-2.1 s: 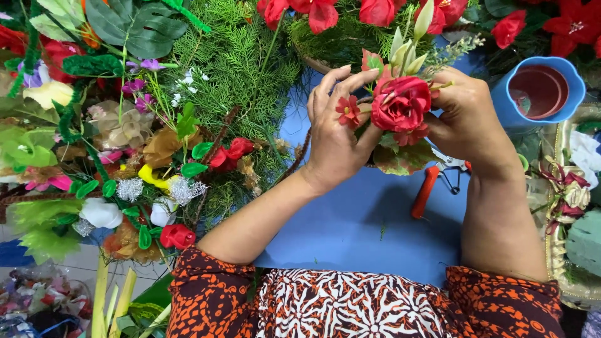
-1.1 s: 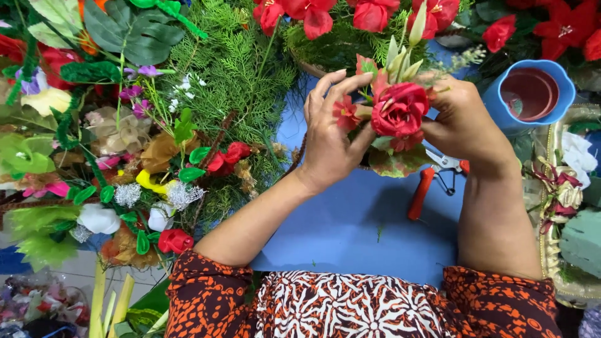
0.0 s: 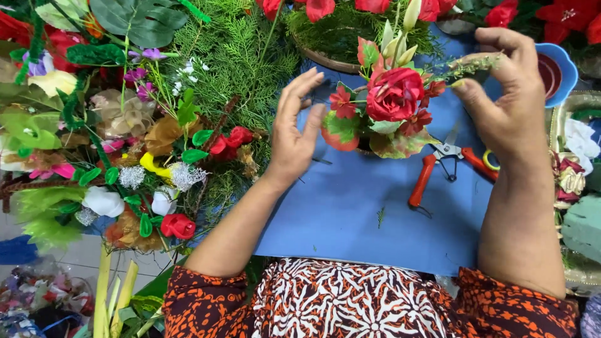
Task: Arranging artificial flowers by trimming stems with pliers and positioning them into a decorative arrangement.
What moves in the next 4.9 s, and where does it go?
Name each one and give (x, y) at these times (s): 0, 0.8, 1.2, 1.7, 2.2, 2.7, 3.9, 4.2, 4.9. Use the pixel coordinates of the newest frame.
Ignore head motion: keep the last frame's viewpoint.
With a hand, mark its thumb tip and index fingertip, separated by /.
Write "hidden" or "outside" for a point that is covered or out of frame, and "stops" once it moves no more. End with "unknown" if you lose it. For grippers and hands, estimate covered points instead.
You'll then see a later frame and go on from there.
left hand: (321, 106)/(321, 79) (344, 142)/(336, 115) (339, 138)/(338, 108) (342, 137)/(334, 100) (358, 147)/(369, 129) (377, 148)/(387, 129) (366, 136)/(379, 118) (366, 137)/(385, 120) (355, 122)/(345, 76)
right hand: (458, 78)/(461, 60) (436, 112)/(434, 101) (468, 112)/(471, 97) (388, 128)/(388, 112) (390, 122)/(390, 105) (388, 139)/(399, 127) (415, 55)/(432, 61) (418, 55)/(420, 57) (417, 57)/(413, 49)

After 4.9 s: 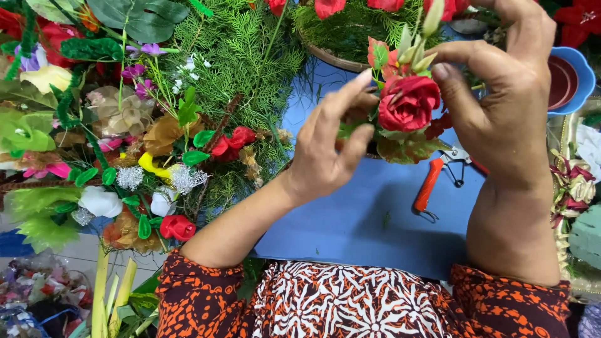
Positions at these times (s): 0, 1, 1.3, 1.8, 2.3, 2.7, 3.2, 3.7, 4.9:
small red daisy flower: hidden hidden hidden (388, 67) (371, 81) (379, 75) (358, 91) (358, 93) (355, 77)
left hand: (368, 128)/(361, 79) (398, 60)/(408, 45) (394, 58)/(418, 30) (383, 62)/(399, 46) (357, 76)/(379, 72) (367, 72)/(381, 54) (346, 61)/(369, 58) (353, 97)/(367, 77) (369, 89)/(370, 81)
right hand: (437, 60)/(433, 50) (426, 89)/(433, 81) (430, 86)/(435, 81) (432, 84)/(436, 78) (434, 81)/(440, 76) (437, 83)/(442, 76) (442, 83)/(447, 73) (464, 80)/(473, 58) (430, 179)/(467, 144)

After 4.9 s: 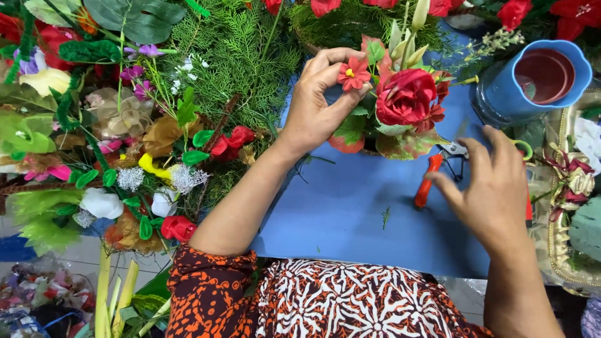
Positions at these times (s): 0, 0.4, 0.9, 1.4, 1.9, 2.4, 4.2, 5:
orange-handled pliers: (445, 160) (446, 165) (441, 177) (444, 201) (376, 248) (378, 263) (563, 124) (373, 171)
small red daisy flower: (353, 74) (355, 81) (355, 82) (352, 85) (353, 85) (361, 77) (366, 78) (369, 79)
left hand: (367, 86)/(367, 78) (373, 92)/(374, 80) (371, 93)/(372, 83) (369, 94)/(369, 84) (368, 93)/(370, 85) (373, 88)/(377, 69) (376, 90)/(389, 71) (380, 92)/(391, 69)
right hand: (430, 175)/(466, 139) (416, 195)/(460, 143) (439, 186)/(453, 156) (469, 213)/(457, 178) (402, 261)/(374, 219) (404, 290)/(366, 243) (557, 161)/(558, 108) (400, 201)/(364, 195)

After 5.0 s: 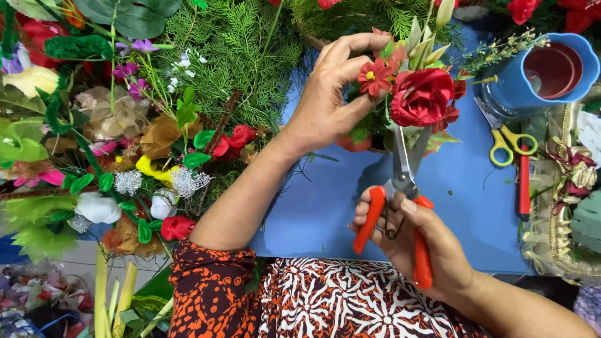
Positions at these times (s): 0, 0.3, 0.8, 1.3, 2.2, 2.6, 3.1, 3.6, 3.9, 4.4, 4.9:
orange-handled pliers: (401, 192) (395, 177) (391, 170) (388, 173) (386, 163) (389, 162) (392, 162) (399, 195) (440, 205) (462, 147) (484, 142)
small red daisy flower: (375, 77) (373, 77) (372, 75) (373, 75) (373, 74) (375, 75) (373, 70) (360, 62) (338, 45) (332, 62) (412, 173)
left hand: (386, 91)/(397, 67) (386, 90)/(394, 71) (383, 88)/(392, 66) (384, 88)/(392, 67) (383, 89)/(393, 70) (385, 90)/(395, 72) (383, 84)/(394, 69) (375, 75)/(382, 66) (358, 58)/(363, 38) (354, 81)/(357, 75) (405, 190)/(419, 170)
right hand: (405, 202)/(368, 196) (405, 184)/(367, 179) (398, 172)/(365, 175) (389, 179)/(363, 179) (386, 168)/(364, 170) (389, 165)/(365, 171) (395, 156)/(377, 182) (395, 214)/(374, 199) (427, 228)/(422, 203) (429, 149)/(482, 117) (455, 139)/(472, 129)

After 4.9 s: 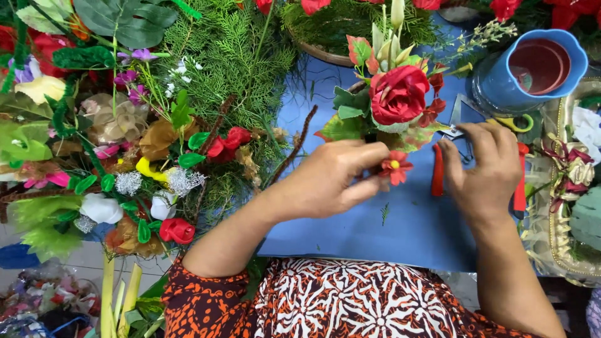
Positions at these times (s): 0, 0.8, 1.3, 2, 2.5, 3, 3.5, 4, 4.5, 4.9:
small red daisy flower: (395, 167) (439, 176) (432, 162) (443, 137) (399, 129) (385, 128) hidden hidden hidden hidden
left hand: (389, 183)/(402, 164) (400, 183)/(406, 182) (396, 179)/(400, 179) (345, 101)/(347, 85) (353, 102)/(355, 85) (362, 110)/(362, 97) (355, 113)/(369, 99) (361, 113)/(364, 106) (359, 114)/(370, 93) (361, 116)/(368, 102)
right hand: (445, 136)/(460, 125) (427, 180)/(424, 173) (424, 171)/(421, 168) (440, 130)/(439, 129) (410, 115)/(404, 117) (396, 113)/(396, 114) (398, 104)/(400, 105) (385, 114)/(398, 121) (385, 107)/(393, 112) (386, 106)/(396, 117)

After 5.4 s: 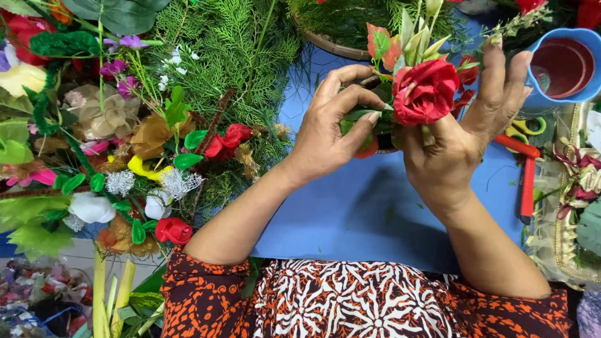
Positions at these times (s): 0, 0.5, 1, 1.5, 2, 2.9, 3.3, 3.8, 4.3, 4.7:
right hand: (409, 108)/(413, 118) (407, 107)/(410, 107) (407, 105)/(408, 102) (414, 107)/(413, 109) (407, 108)/(406, 108) (407, 105)/(412, 101) (405, 112)/(411, 98) (405, 114)/(410, 107) stops

